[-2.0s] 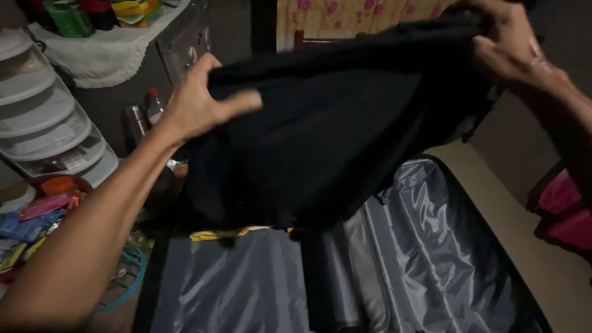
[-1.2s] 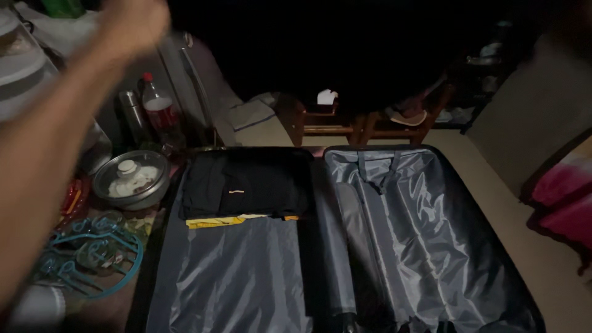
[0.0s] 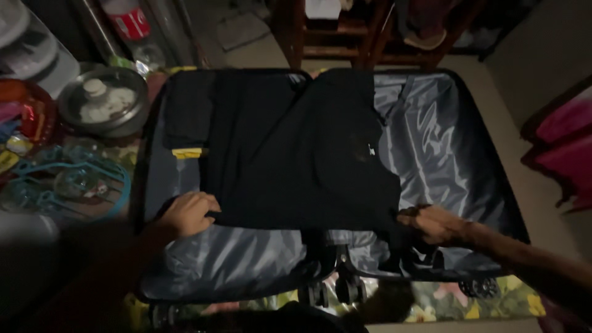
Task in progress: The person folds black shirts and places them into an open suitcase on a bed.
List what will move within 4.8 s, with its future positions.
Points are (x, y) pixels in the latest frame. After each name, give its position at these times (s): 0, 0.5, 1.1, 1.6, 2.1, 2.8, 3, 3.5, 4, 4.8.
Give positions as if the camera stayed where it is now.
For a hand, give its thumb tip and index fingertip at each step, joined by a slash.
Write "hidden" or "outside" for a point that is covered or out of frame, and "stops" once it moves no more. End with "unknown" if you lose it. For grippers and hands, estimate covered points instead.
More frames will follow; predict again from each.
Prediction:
black T-shirt: (298, 157) (294, 140) (294, 141) (292, 161) (301, 185) (304, 186) (304, 184) (300, 173) (300, 180) (289, 178)
left hand: (209, 220)/(214, 212) (206, 190)/(209, 182) (217, 195)/(204, 184) (208, 199)/(200, 219) (216, 227)/(211, 228) (361, 172)/(354, 154) (355, 172)/(362, 163) (364, 195)/(351, 189) (263, 147)/(259, 134) (240, 124)/(234, 109)
right hand: (422, 232)/(396, 214) (411, 154)/(408, 149) (394, 175)/(392, 180) (415, 197)/(410, 200) (414, 216)/(406, 203) (371, 172)/(368, 159) (382, 173)/(381, 163) (382, 200)/(380, 196) (350, 133)/(355, 116) (339, 135)/(334, 112)

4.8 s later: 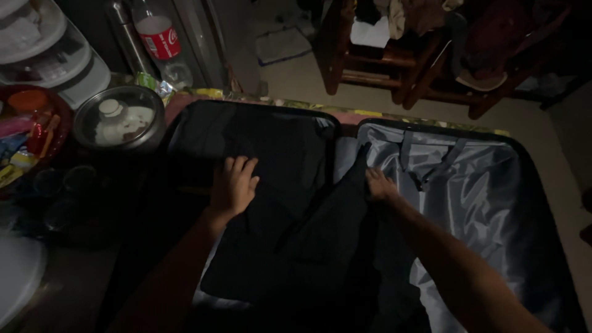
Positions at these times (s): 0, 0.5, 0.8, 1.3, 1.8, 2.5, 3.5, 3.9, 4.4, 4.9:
black T-shirt: (301, 240) (294, 241) (319, 250) (325, 280) (322, 278) (302, 275) (287, 269) (285, 269) (284, 292) (324, 284)
left hand: (257, 178)/(254, 160) (250, 190)/(253, 178) (243, 192)/(243, 180) (225, 237)/(228, 232) (250, 241)/(231, 236) (221, 230)/(200, 230) (215, 220)/(198, 214) (230, 203)/(218, 192) (273, 222)/(258, 206) (304, 255)/(303, 241)
right hand: (366, 193)/(365, 166) (366, 180)/(371, 163) (428, 182)/(431, 160) (472, 295)/(467, 281) outside/(406, 297) outside/(398, 331) (372, 307)/(380, 272) (339, 293)/(342, 259) (328, 291)/(327, 265) (342, 280)/(341, 252)

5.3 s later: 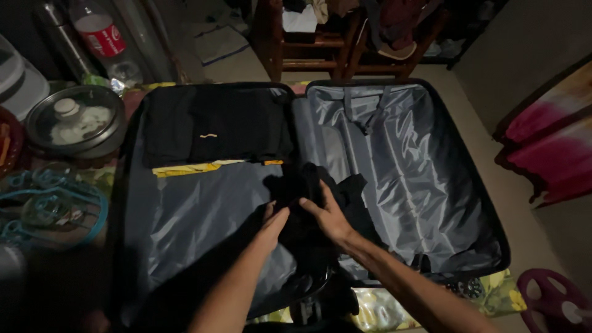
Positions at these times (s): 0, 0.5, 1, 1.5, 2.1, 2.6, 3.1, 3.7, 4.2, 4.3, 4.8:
black T-shirt: (314, 217) (304, 205) (271, 200) (256, 196) (314, 211) (319, 203) (369, 186) (286, 181) (213, 200) (212, 203) (211, 205)
left hand: (289, 206)/(281, 201) (283, 196)/(274, 197) (235, 179)/(228, 168) (212, 169)/(208, 159) (330, 191)/(318, 180) (318, 180)/(301, 182) (378, 174)/(363, 165) (262, 166)/(243, 183) (194, 176)/(179, 188) (191, 177)/(176, 191) (193, 192)/(169, 198)
right hand: (303, 199)/(314, 179) (329, 191)/(331, 182) (323, 188)/(318, 175) (318, 196)/(314, 176) (338, 187)/(328, 181) (343, 194)/(348, 181) (388, 176)/(366, 175) (314, 164)/(304, 163) (234, 180)/(250, 183) (232, 186)/(247, 189) (222, 190)/(239, 195)

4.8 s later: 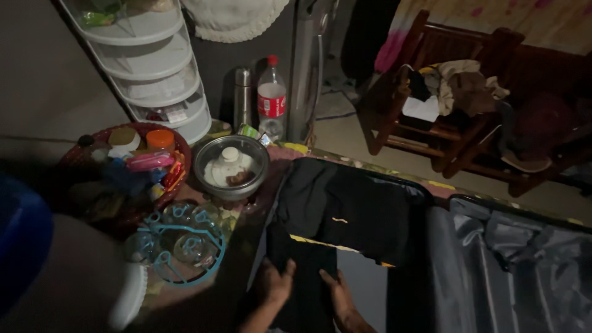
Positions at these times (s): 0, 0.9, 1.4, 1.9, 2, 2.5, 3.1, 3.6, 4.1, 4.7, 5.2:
black T-shirt: (305, 282) (295, 288) (270, 300) (285, 289) stops
left hand: (290, 259)/(263, 254) (311, 275)/(294, 252) (275, 321)/(265, 307) outside outside outside outside outside unknown
right hand: (322, 270)/(330, 277) (309, 273)/(320, 253) (280, 292)/(281, 255) outside outside outside outside outside outside outside outside

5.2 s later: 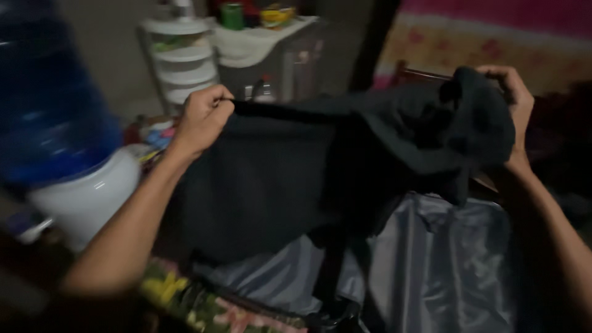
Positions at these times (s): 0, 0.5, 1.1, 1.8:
dark charcoal shirt: (328, 171) (348, 168) (340, 213) (330, 224)
left hand: (224, 102)/(228, 108) (292, 103)/(291, 106) (303, 157)/(305, 157) (281, 269)/(291, 259)
right hand: (473, 83)/(476, 75) (552, 107)/(524, 100) (437, 207)/(441, 201) (394, 308)/(382, 285)

